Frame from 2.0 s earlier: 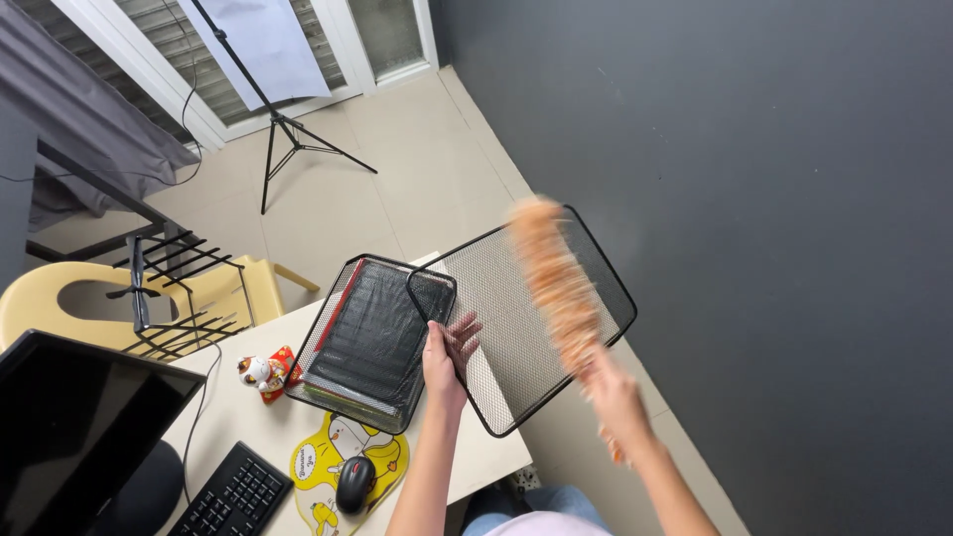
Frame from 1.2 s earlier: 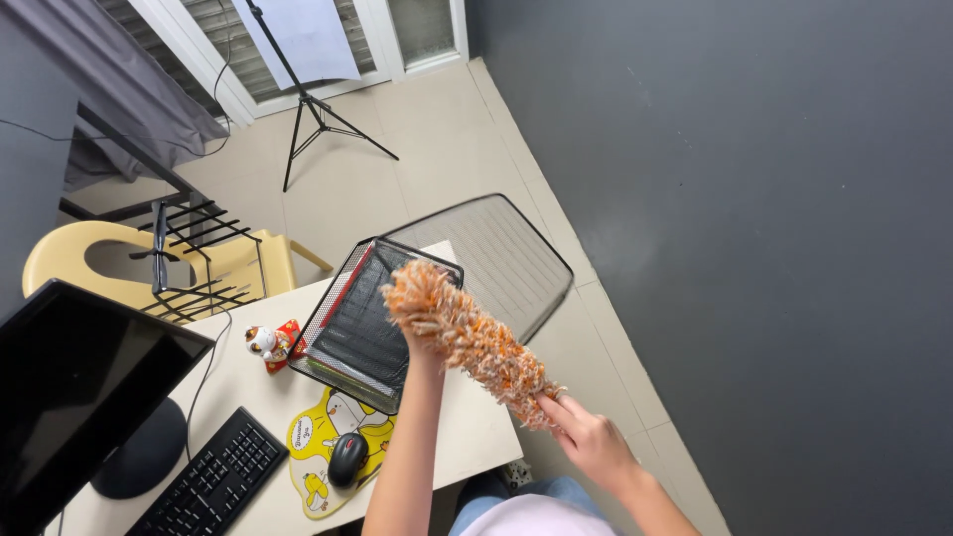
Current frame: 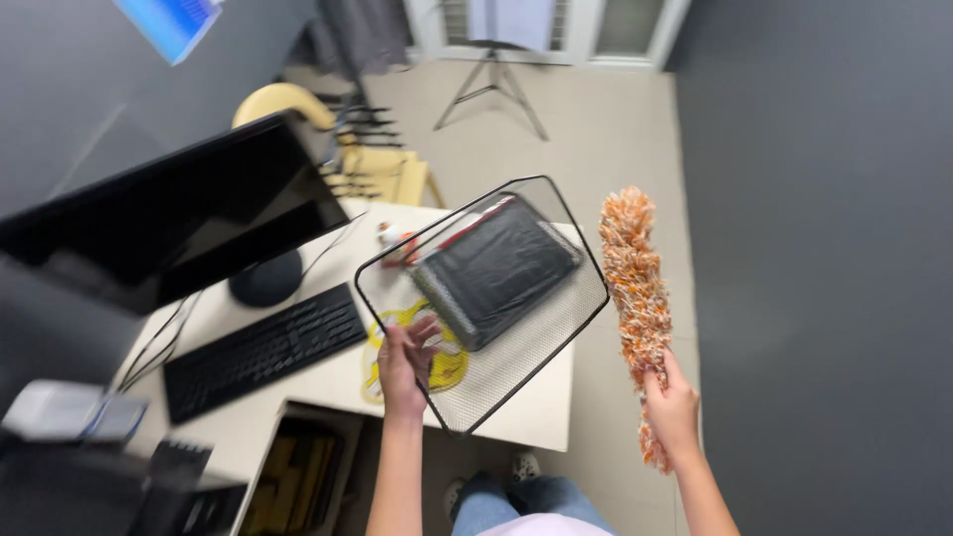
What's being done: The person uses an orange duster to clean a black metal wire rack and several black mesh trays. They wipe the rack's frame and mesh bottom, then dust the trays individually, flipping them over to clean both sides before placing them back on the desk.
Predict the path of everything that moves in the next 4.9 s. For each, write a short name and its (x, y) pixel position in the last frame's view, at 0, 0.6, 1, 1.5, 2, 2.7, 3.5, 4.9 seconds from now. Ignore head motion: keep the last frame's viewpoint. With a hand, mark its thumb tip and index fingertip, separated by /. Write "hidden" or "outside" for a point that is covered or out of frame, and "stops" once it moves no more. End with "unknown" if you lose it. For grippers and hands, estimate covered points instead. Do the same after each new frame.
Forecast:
orange fluffy duster: (639, 305) (382, 365) (295, 456) (214, 489) (160, 431) (154, 402) (161, 408) (266, 427)
black mesh tray: (482, 302) (226, 421) outside outside outside outside outside outside
left hand: (382, 328)/(406, 336) outside outside outside outside (159, 437)/(125, 440) (121, 426)/(98, 431) (250, 496)/(248, 477)
right hand: (649, 372)/(661, 346) (414, 401)/(407, 380) (330, 486)/(322, 467) (252, 516)/(245, 502) (186, 490)/(192, 453) (187, 445)/(182, 417) (196, 445)/(189, 419) (298, 483)/(300, 446)

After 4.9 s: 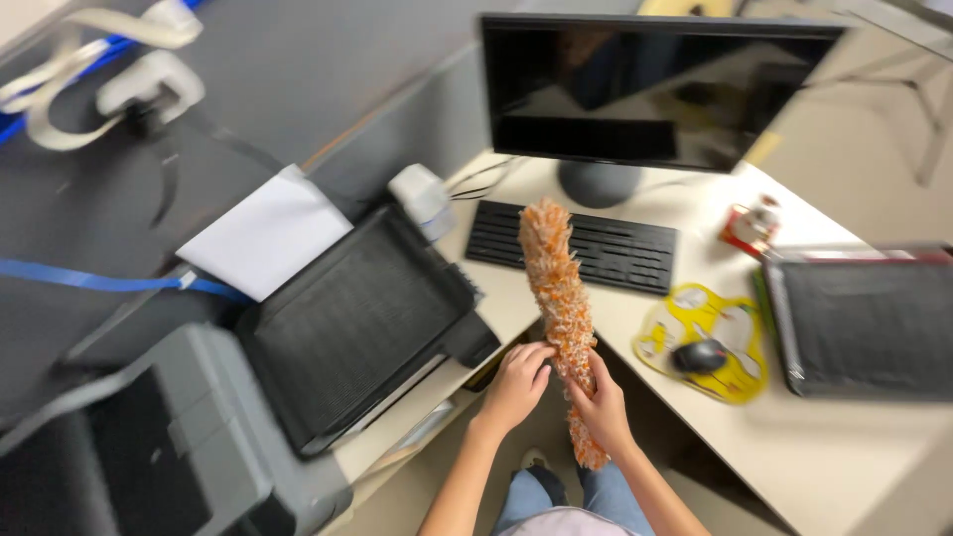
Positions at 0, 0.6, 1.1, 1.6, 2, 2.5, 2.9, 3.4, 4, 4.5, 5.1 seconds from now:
orange fluffy duster: (564, 316) (792, 357) (884, 394) (883, 389) (853, 390) (920, 424) (944, 464) outside outside outside outside
black mesh tray: (867, 323) (867, 323) (880, 317) (858, 318) (880, 294) outside outside outside outside outside outside
left hand: (546, 367)/(551, 351) (732, 365)/(735, 354) (767, 353)/(750, 326) (759, 341)/(742, 341) (792, 305)/(791, 294) (947, 280)/(952, 274) outside outside outside outside outside
right hand: (569, 379)/(582, 350) (779, 420)/(807, 400) (878, 463)/(909, 443) (877, 465)/(908, 444) (884, 491)/(878, 444) (934, 531)/(937, 500) outside outside outside outside outside

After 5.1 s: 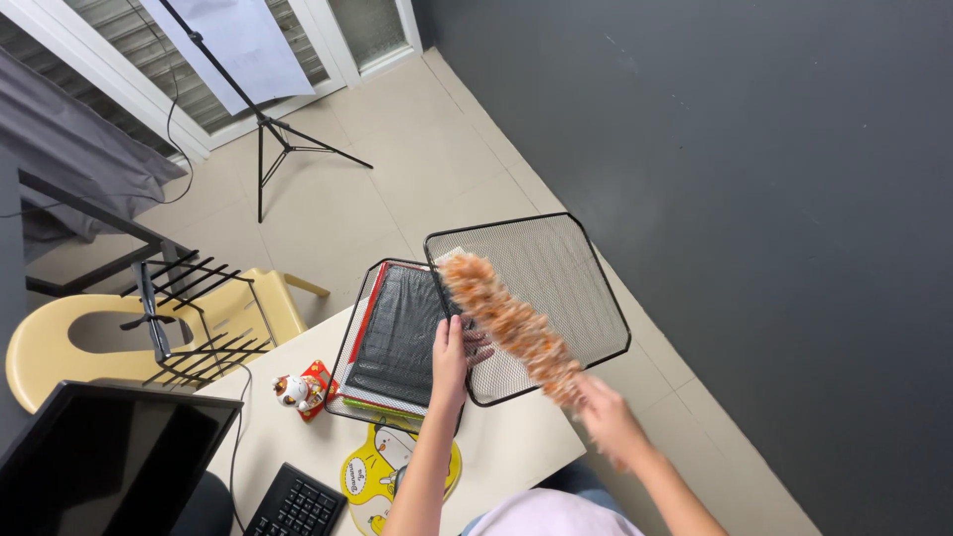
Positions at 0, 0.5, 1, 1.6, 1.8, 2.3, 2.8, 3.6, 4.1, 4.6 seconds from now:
orange fluffy duster: (521, 338) (508, 347) (664, 314) (554, 240) (566, 221) (564, 285) (563, 333) (533, 336) (514, 336) (555, 307)
black mesh tray: (529, 307) (541, 319) (541, 317) (607, 382) (615, 364) (590, 331) (510, 314) (518, 306) (507, 309) (508, 309)
left hand: (456, 318)/(467, 319) (467, 324)/(479, 329) (451, 330)/(469, 331) (537, 363)/(538, 354) (548, 358)/(541, 336) (493, 315)/(514, 308) (478, 330)/(489, 332) (444, 351)/(459, 367) (424, 345)/(447, 353) (417, 351)/(439, 359)
right hand: (578, 403)/(570, 375) (578, 418)/(566, 388) (665, 365)/(674, 346) (625, 309)/(634, 267) (627, 297)/(644, 274) (614, 338)/(633, 311) (610, 399)/(612, 372) (622, 392)/(608, 359) (600, 391)/(584, 360) (605, 366)/(597, 345)

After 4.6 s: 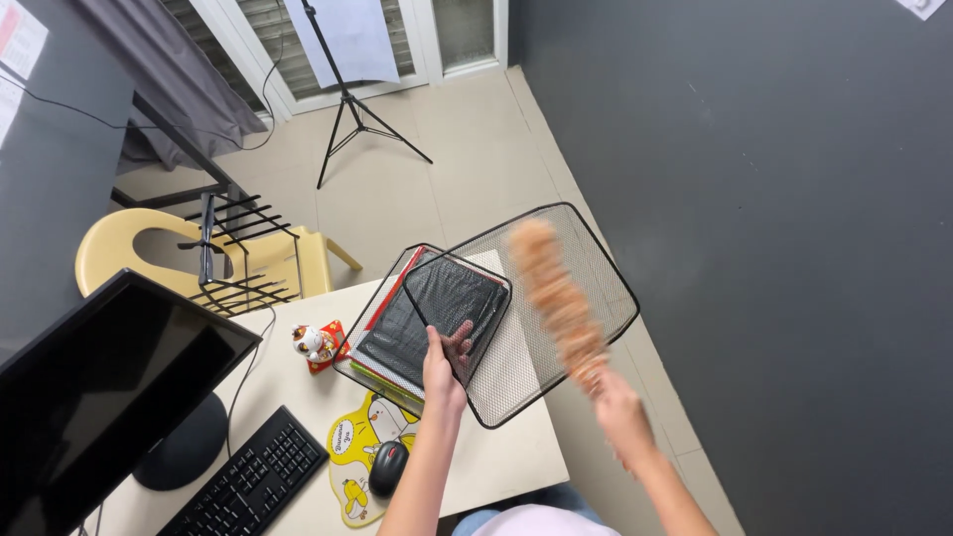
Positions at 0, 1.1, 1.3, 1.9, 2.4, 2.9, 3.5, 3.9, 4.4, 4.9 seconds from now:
orange fluffy duster: (567, 320) (492, 369) (478, 332) (487, 314) (437, 342) (391, 406) stops
black mesh tray: (523, 313) (481, 279) (493, 309) (451, 337) (328, 448) outside outside outside outside outside
left hand: (428, 329)/(446, 342) (422, 331)/(443, 319) (443, 326)/(449, 311) (351, 367)/(381, 384) outside/(277, 525) outside outside outside outside outside
right hand: (603, 391)/(600, 368) (573, 430)/(568, 410) (545, 406)/(536, 377) (531, 375)/(528, 339) (458, 384)/(454, 351) outside outside outside outside outside

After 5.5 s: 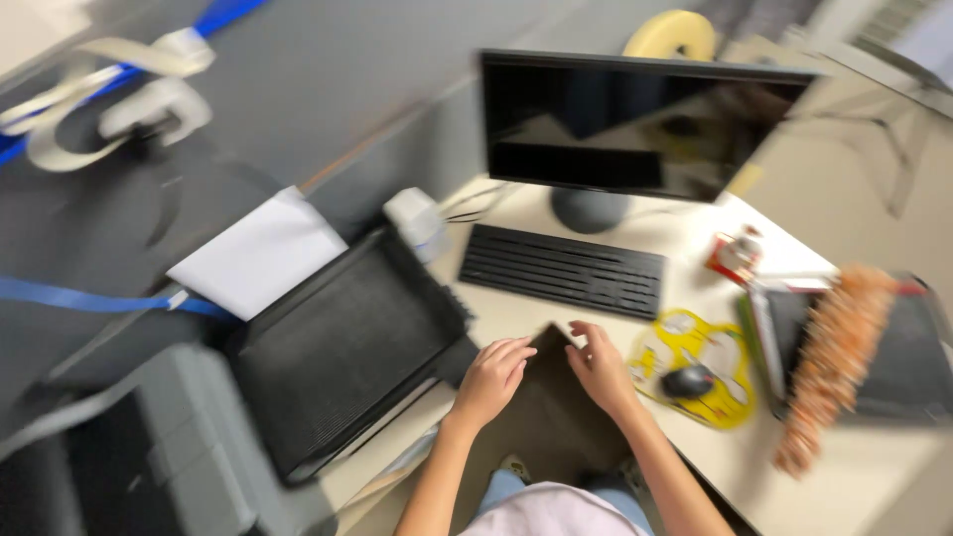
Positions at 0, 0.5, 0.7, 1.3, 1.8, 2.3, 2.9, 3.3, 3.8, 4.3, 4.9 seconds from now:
orange fluffy duster: (832, 365) (837, 342) (835, 339) (908, 343) outside outside outside (927, 353) (904, 404) (948, 395) (918, 345)
black mesh tray: (855, 351) (855, 351) (855, 351) (872, 324) outside outside outside outside outside outside outside
left hand: (521, 363)/(529, 350) (689, 380)/(694, 373) (713, 373)/(707, 360) (754, 347)/(754, 347) (785, 309)/(786, 326) (803, 302)/(800, 324) (834, 305)/(829, 330) (848, 272)/(848, 293) (864, 246)/(868, 261) (879, 251)/(881, 267) (840, 231)/(845, 249)
right hand: (569, 351)/(573, 326) (757, 402)/(817, 380) (755, 410)/(813, 384) (848, 418)/(852, 409) (939, 450)/outside (926, 469)/(942, 468) (854, 443)/(878, 441) (866, 471)/(877, 443) (923, 511)/(916, 475) outside (889, 463)/(903, 433)

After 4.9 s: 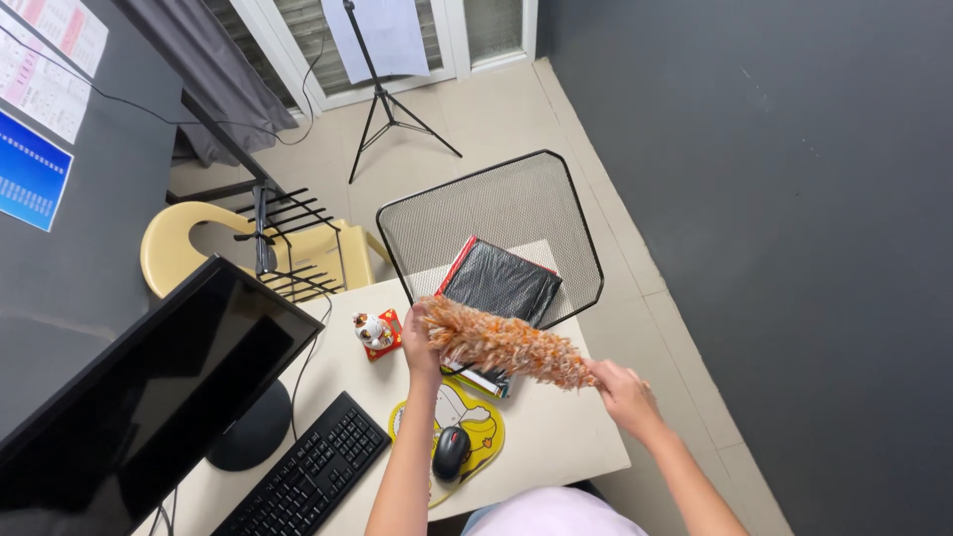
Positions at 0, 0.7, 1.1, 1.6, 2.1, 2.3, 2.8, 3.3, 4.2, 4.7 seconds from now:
orange fluffy duster: (514, 348) (497, 341) (643, 246) (582, 255) (472, 373) (491, 342) (605, 274) (583, 289) (558, 357) (524, 313)
black mesh tray: (491, 256) (502, 278) (524, 316) (549, 329) (528, 324) (518, 314) (505, 320) (522, 332) (504, 335) (497, 331)
left hand: (414, 307)/(435, 302) (418, 327)/(442, 322) (420, 349)/(448, 354) (461, 331)/(469, 322) (435, 309)/(460, 284) (417, 348)/(445, 310) (465, 350)/(478, 330) (477, 347)/(490, 326) (437, 336)/(456, 319) (419, 344)/(440, 322)
right hand: (600, 387)/(584, 363) (587, 386)/(576, 362) (643, 313)/(654, 303) (611, 353)/(620, 324) (584, 428)/(574, 369) (585, 384)/(580, 351) (650, 341)/(645, 313) (646, 360)/(636, 331) (659, 345)/(632, 337) (612, 352)/(596, 340)

